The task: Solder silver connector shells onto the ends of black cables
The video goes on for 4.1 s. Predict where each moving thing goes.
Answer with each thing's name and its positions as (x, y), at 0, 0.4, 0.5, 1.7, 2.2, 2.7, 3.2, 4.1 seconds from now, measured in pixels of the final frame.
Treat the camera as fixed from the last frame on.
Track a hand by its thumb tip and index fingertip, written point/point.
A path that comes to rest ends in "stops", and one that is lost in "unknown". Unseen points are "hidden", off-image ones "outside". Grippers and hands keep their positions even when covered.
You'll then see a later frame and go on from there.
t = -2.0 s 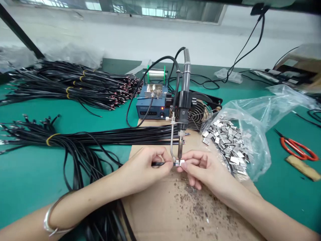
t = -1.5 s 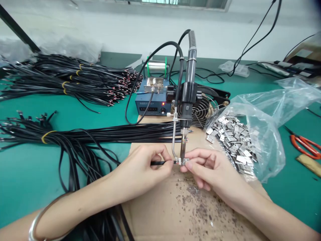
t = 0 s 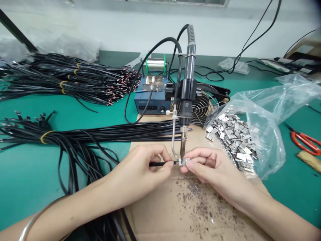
right hand: (181, 165)/(180, 159) (182, 168)/(181, 160) (182, 168)/(181, 160) (182, 169)/(181, 161) (183, 170)/(182, 163) (182, 170)/(181, 162) (182, 170)/(182, 165) (181, 174)/(181, 167)

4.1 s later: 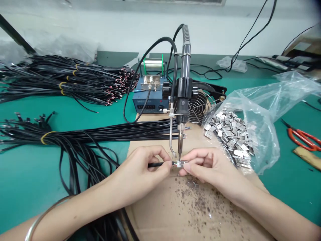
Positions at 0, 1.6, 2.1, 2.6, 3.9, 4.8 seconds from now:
black flat cable: (155, 165) (126, 220) (126, 220) (126, 220) hidden hidden
black flat cable: hidden (116, 125) hidden hidden (149, 214) (138, 221)
silver connector shell: hidden hidden (227, 143) (205, 197) (164, 230) (159, 240)
left hand: (172, 162)/(170, 170) (114, 131)/(109, 131) unknown
right hand: (178, 170)/(179, 164) (214, 133)/(210, 136) (232, 147)/(223, 148) (201, 196)/(198, 203) (148, 229)/(156, 217) (150, 226)/(160, 230)

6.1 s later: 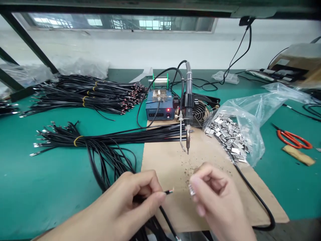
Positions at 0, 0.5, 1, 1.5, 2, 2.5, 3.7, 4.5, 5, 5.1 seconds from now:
black flat cable: hidden (154, 191) (152, 190) (155, 187) (150, 188) (154, 188) (169, 156) stops
silver connector shell: (192, 190) (177, 195) (173, 194) (172, 192) (181, 188) (192, 179) (189, 152) stops
right hand: (185, 176)/(190, 188) (168, 194)/(166, 191) (168, 187)/(170, 191) (170, 180)/(174, 195) (179, 183)/(178, 188) (190, 180)/(187, 180) (187, 155)/(189, 151) stops

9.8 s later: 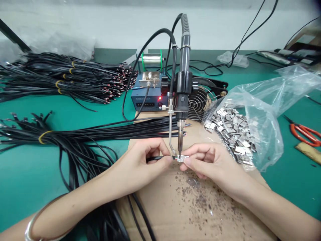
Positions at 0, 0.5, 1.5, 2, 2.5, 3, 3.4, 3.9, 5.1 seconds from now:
right hand: (180, 164)/(181, 159) (179, 162)/(181, 158) (181, 161)/(181, 159) (181, 164)/(180, 157) (179, 164)/(180, 161) (180, 164)/(180, 162) (180, 166)/(180, 163) (179, 166)/(180, 162) (179, 157)/(180, 154)

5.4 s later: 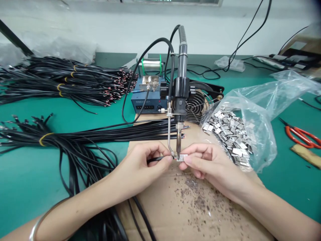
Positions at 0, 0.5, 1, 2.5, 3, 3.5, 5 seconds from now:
right hand: (181, 159)/(180, 156) (177, 162)/(179, 158) (177, 165)/(180, 163) (177, 166)/(180, 163) (214, 199)/(204, 192) (204, 127)/(208, 128) (189, 197)/(195, 207)

